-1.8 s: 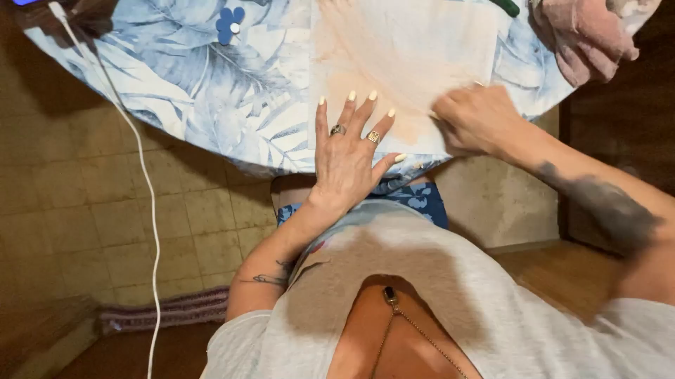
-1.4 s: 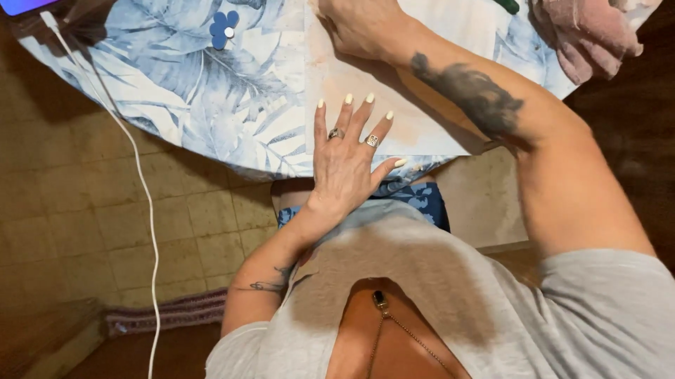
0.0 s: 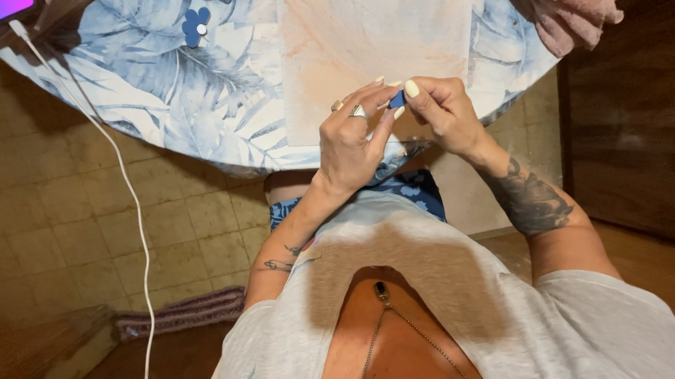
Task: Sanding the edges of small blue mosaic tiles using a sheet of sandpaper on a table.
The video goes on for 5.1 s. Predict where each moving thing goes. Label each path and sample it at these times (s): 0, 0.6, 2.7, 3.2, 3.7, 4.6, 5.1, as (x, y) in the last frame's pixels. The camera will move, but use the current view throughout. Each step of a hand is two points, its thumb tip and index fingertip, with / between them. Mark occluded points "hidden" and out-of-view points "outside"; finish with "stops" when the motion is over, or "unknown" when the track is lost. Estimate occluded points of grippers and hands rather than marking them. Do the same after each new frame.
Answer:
small blue petal-shaped tile: (398, 100) (391, 101) hidden hidden hidden hidden (414, 85)
left hand: (396, 109)/(396, 91) (390, 114)/(385, 91) (396, 154)/(379, 104) (398, 163)/(378, 106) (400, 163)/(376, 104) (407, 162)/(380, 108) (397, 102)/(407, 72)
right hand: (404, 86)/(420, 122) (399, 90)/(406, 119) (347, 39)/(361, 52) (436, 110)/(445, 107) (367, 66)/(378, 74) (473, 77)/(500, 72) (419, 79)/(426, 105)

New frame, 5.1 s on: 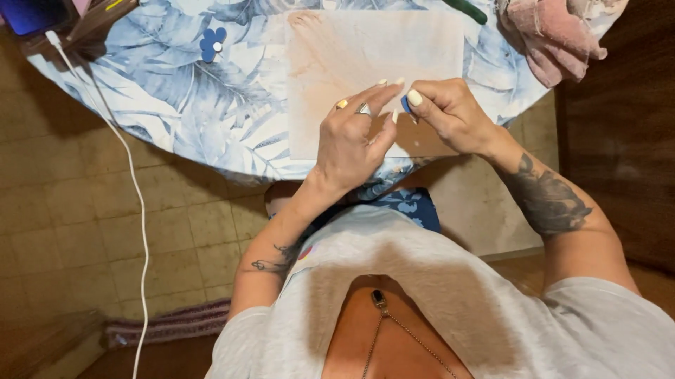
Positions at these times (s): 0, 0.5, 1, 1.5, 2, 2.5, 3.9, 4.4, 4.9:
small blue petal-shaped tile: (406, 104) (392, 104) hidden hidden hidden (384, 97) hidden hidden hidden
left hand: (390, 119)/(399, 91) (389, 114)/(388, 103) (383, 144)/(376, 109) (381, 147)/(375, 108) (380, 147)/(375, 109) (378, 118)/(375, 86) (375, 153)/(367, 117) (378, 158)/(367, 117) (381, 163)/(367, 115)
right hand: (411, 98)/(417, 122) (393, 94)/(405, 115) (342, 68)/(355, 69) (416, 69)/(426, 71) (430, 64)/(443, 64) (387, 89)/(397, 103) (404, 103)/(410, 110) (389, 91)/(399, 88) (307, 27)/(325, 33)

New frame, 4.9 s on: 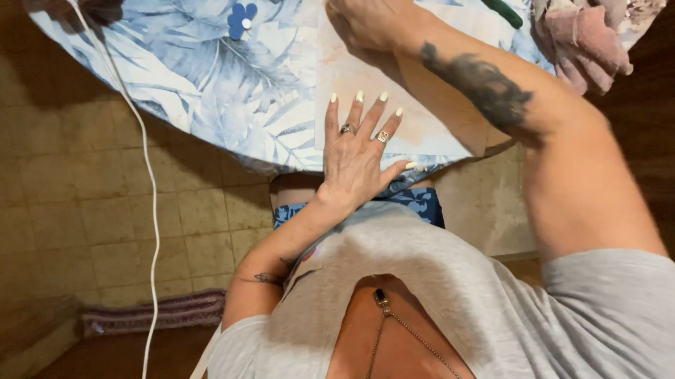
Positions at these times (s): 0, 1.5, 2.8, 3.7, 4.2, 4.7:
left hand: (408, 162)/(399, 111) (410, 151)/(405, 108) (410, 162)/(401, 109) (422, 112)/(416, 108) (409, 148)/(400, 107) (405, 157)/(397, 111)
right hand: (343, 15)/(361, 23) (458, 112)/(470, 117) (412, 83)/(428, 84) (434, 96)/(443, 113) (455, 104)/(470, 103) unknown

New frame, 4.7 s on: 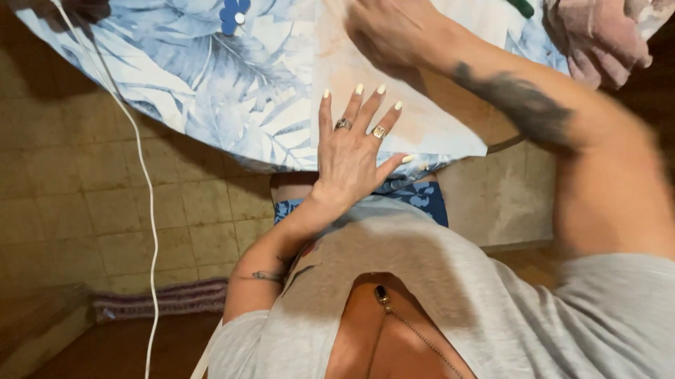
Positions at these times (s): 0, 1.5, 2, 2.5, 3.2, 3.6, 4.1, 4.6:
left hand: (407, 155)/(399, 107) (401, 149)/(397, 107) (407, 157)/(395, 109) (406, 162)/(393, 109) (410, 164)/(397, 108) (411, 169)/(393, 110) (415, 173)/(395, 108) (407, 123)/(413, 92)

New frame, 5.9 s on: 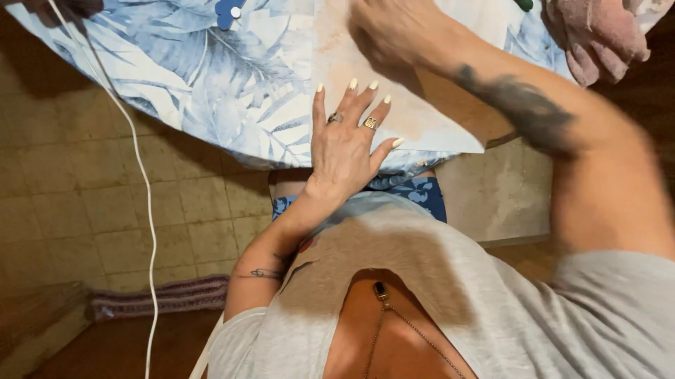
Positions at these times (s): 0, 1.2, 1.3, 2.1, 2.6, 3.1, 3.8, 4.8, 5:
small blue petal-shaped tile: hidden (400, 102) (394, 111) hidden hidden (413, 109) (410, 109) hidden hidden
left hand: (396, 138)/(387, 102) (403, 114)/(407, 89) (403, 116)/(407, 89) (402, 138)/(396, 104) (405, 145)/(395, 106) (409, 128)/(413, 92) (398, 120)/(412, 92) (392, 134)/(400, 106) (398, 135)/(400, 107)
right hand: (371, 35)/(393, 47) (392, 104)/(397, 124) (395, 100)/(396, 122) (455, 88)/(470, 92) (396, 53)/(407, 59) (411, 106)/(418, 129) (413, 98)/(418, 123) (410, 60)/(433, 67) (478, 116)/(457, 108)

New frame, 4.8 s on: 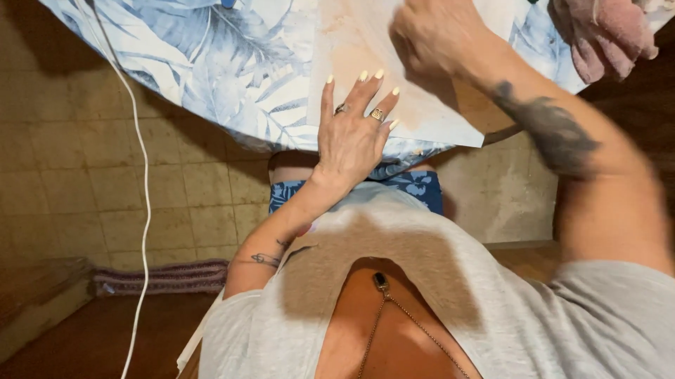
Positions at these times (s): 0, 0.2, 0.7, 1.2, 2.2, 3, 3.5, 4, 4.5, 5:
small blue petal-shaped tile: hidden hidden (392, 76) (394, 63) outside outside outside stops
left hand: (387, 123)/(396, 94) (392, 123)/(396, 95) (386, 94)/(395, 58) (384, 82)/(393, 52) (273, 60)/(269, 28) (268, 52)/(257, 19) (261, 47)/(257, 15) (259, 48)/(258, 18) (269, 49)/(266, 19) (273, 53)/(267, 24)
right hand: (408, 50)/(431, 57) (474, 110)/(455, 101) (391, 72)/(393, 96) (396, 63)/(401, 86) outside outside outside outside outside outside

